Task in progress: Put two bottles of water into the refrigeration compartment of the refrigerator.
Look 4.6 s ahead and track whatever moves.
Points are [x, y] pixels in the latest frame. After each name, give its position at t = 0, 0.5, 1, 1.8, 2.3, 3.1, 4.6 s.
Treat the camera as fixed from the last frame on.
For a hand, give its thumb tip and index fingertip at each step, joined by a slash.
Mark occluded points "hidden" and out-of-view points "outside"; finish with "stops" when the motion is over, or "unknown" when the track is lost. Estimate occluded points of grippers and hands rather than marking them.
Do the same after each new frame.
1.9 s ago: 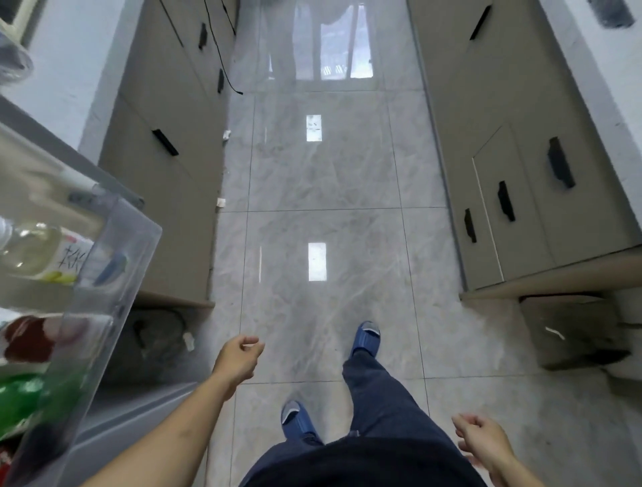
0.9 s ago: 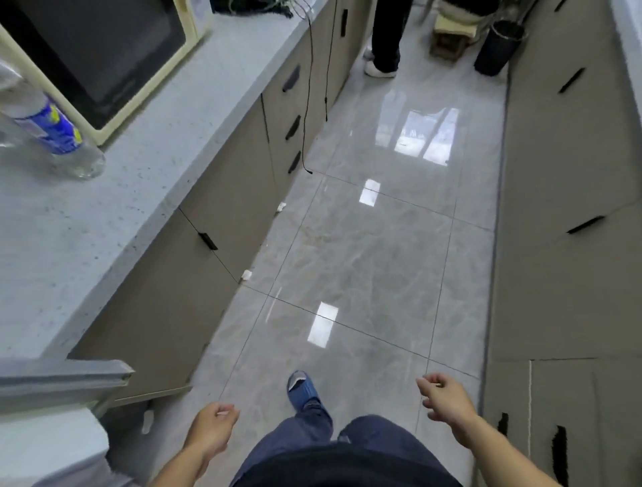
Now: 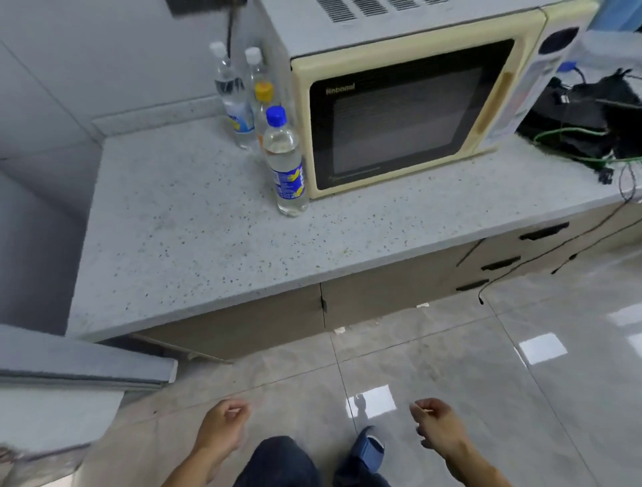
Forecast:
clear water bottle with white cap and light blue label: [235, 102] [235, 102] [235, 102] [236, 120] [183, 198] [180, 215] outside
clear water bottle with white cap and light blue label: [257, 78] [257, 78] [257, 78] [253, 96] [216, 152] [213, 176] [252, 418]
left hand: [246, 407]/[247, 407] [228, 249]/[229, 241] [205, 72]/[195, 62] [221, 86]/[220, 81] [168, 139]/[149, 117] [196, 206]/[161, 194] outside
right hand: [412, 410]/[414, 418] [298, 233]/[296, 229] [217, 28]/[214, 16] [245, 68]/[243, 63] [203, 123]/[203, 120] [200, 205]/[211, 167] [233, 388]/[236, 440]

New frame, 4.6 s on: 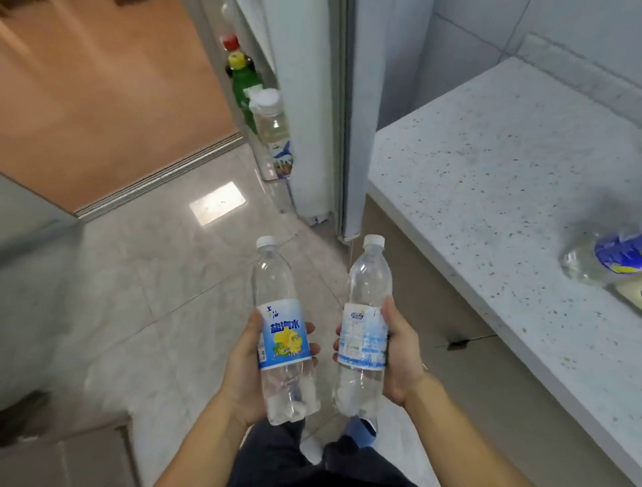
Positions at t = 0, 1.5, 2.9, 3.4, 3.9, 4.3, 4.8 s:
clear water bottle with white cap and light blue label: [282, 331] [42, 135] outside outside outside outside outside
clear water bottle with white cap and light blue label: [364, 326] [115, 133] outside outside outside outside outside
left hand: [257, 309]/[303, 322] [30, 123]/[71, 144] outside outside outside outside outside
right hand: [384, 299]/[343, 319] [111, 106]/[98, 134] outside outside outside outside outside

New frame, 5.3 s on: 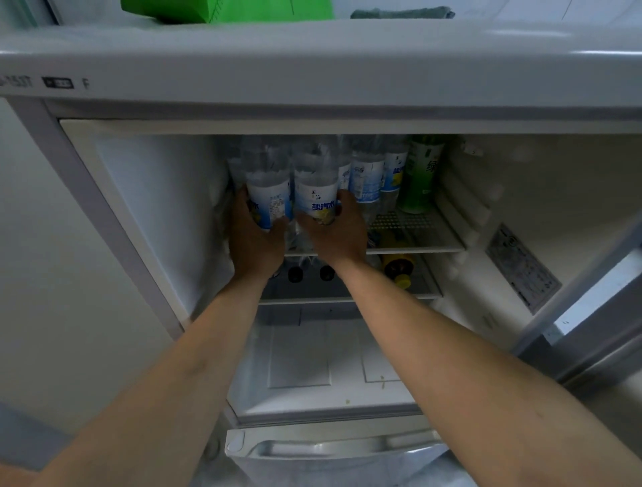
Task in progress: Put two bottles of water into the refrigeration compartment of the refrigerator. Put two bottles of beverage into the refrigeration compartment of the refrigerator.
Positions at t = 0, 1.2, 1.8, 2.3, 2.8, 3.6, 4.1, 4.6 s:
clear water bottle with white cap and light blue label: [268, 191] [330, 197] [270, 196] [271, 195] [270, 190] hidden hidden hidden
clear water bottle with white cap and light blue label: [316, 191] [393, 193] [316, 195] [316, 192] [317, 191] hidden hidden hidden
left hand: [286, 216]/[252, 186] [335, 218]/[312, 190] [281, 216]/[255, 186] [286, 244]/[254, 206] [319, 340]/[309, 316] outside outside outside
right hand: [298, 212]/[325, 195] [367, 210]/[390, 192] [299, 217]/[328, 194] [304, 218]/[334, 193] [384, 335]/[394, 320] outside unknown

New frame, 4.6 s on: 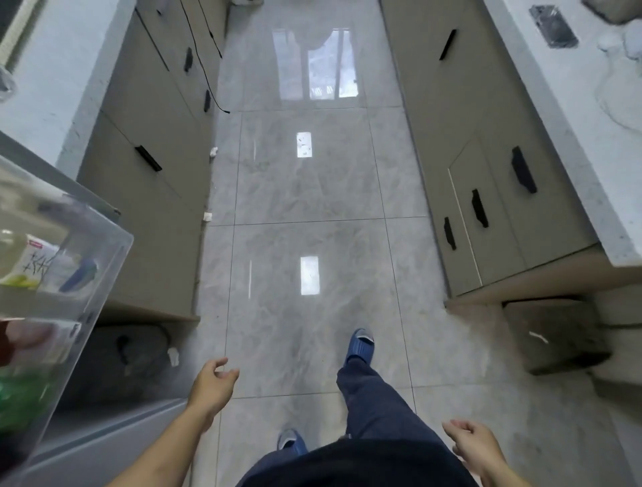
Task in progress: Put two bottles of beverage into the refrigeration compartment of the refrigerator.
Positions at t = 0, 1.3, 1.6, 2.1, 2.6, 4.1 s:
beverage bottle with blue cap and dark blue label: hidden outside outside outside outside [35, 60]
left hand: [236, 372]/[227, 364] [183, 175]/[182, 177] [94, 111]/[83, 112] outside outside outside
right hand: [443, 428]/[448, 432] [294, 127]/[299, 127] [192, 93]/[196, 95] outside outside [9, 44]/[2, 32]

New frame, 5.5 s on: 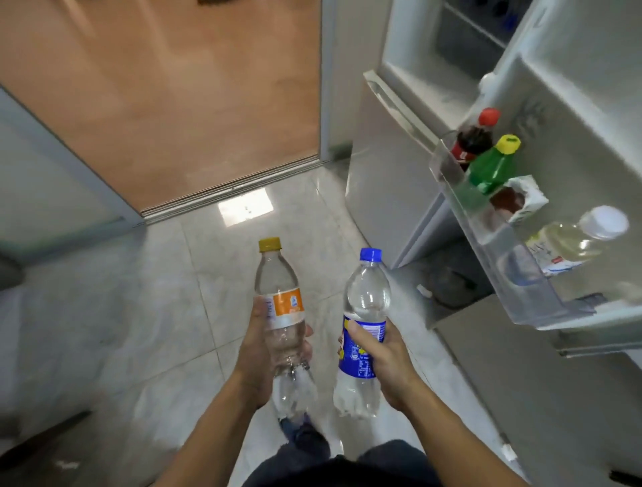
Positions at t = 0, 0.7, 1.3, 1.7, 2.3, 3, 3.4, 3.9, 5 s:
beverage bottle with yellow cap and orange label: [284, 326] [280, 154] [350, 63] outside outside outside outside outside outside
beverage bottle with blue cap and dark blue label: [362, 333] [330, 167] [386, 94] [427, 47] outside outside outside outside outside
left hand: [264, 295]/[304, 319] [270, 120]/[290, 149] [349, 33]/[362, 75] outside/[412, 19] outside outside outside outside [391, 102]/[390, 100]
right hand: [345, 328]/[347, 323] [328, 130]/[319, 152] [391, 51]/[383, 84] [433, 4]/[436, 33] outside outside outside outside [418, 138]/[415, 136]

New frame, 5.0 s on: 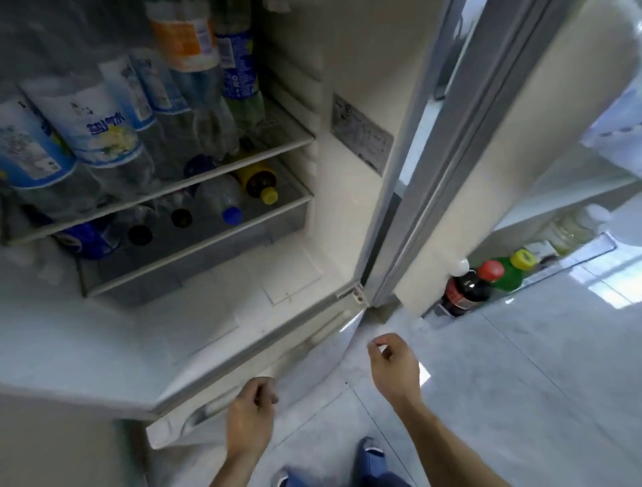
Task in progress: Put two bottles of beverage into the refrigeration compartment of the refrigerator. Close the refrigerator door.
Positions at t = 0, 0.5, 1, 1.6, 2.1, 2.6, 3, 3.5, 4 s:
silver upper refrigerator door: [542, 171] [542, 171] [542, 171] [542, 171] [522, 144] outside outside [373, 370] [240, 241]
left hand: [266, 387]/[275, 391] [351, 414]/[356, 415] [556, 383]/[561, 364] [620, 235]/[599, 191] outside outside outside outside outside
right hand: [374, 345]/[371, 349] [494, 408]/[495, 413] [623, 354]/[626, 354] outside outside/[632, 119] outside outside outside [337, 454]/[361, 317]

